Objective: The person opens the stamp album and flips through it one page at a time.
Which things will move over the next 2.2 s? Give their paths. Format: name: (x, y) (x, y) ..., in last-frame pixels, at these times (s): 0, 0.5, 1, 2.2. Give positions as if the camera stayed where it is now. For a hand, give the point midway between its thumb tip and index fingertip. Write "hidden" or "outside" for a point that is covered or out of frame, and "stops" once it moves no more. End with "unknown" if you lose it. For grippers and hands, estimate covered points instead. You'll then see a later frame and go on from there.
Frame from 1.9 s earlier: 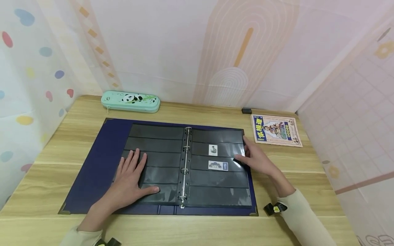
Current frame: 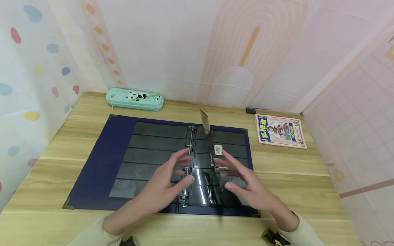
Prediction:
black album page with portrait and blue-grey stamps: (206, 161) (203, 160) (189, 155) (170, 149)
left hand: (183, 162) (190, 154) (169, 147) (147, 136)
right hand: (215, 164) (213, 162) (222, 154) (227, 166)

